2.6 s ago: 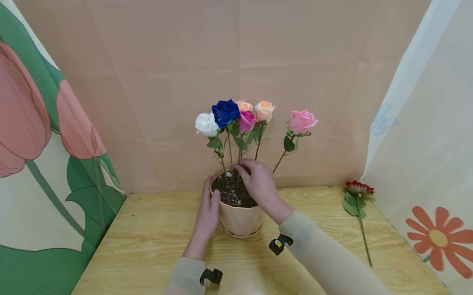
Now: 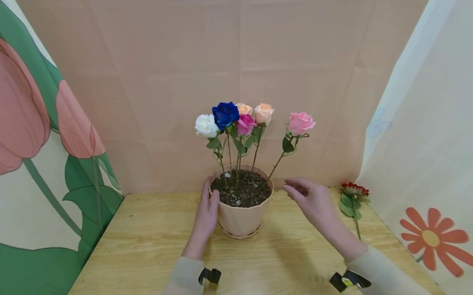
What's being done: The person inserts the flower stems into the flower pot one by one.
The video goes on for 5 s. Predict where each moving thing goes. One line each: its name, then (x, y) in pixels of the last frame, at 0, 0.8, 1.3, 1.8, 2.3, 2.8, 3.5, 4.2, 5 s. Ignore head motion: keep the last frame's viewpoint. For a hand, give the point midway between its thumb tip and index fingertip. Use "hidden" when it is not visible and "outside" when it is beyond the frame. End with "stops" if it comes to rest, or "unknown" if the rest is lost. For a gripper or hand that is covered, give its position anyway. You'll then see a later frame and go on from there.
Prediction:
red flower with green stem: (353, 206) (353, 206) (353, 206) (353, 206) (353, 206) (353, 206) (354, 204) (355, 204) (355, 190)
right hand: (292, 185) (347, 192) (371, 199) (375, 210) (371, 217) (371, 220) (368, 221) (368, 223) (367, 211)

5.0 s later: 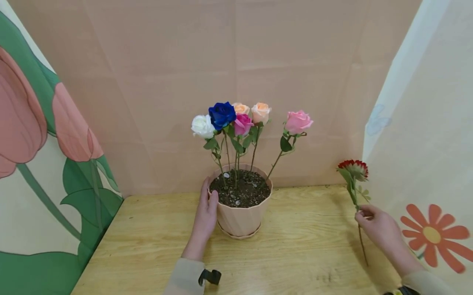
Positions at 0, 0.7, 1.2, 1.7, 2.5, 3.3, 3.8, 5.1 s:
red flower with green stem: (353, 188) (334, 171) (335, 167) (326, 162) (287, 141) (260, 141) (257, 145) (258, 148)
right hand: (368, 209) (344, 201) (339, 197) (327, 194) (285, 172) (260, 164) (256, 169) (256, 171)

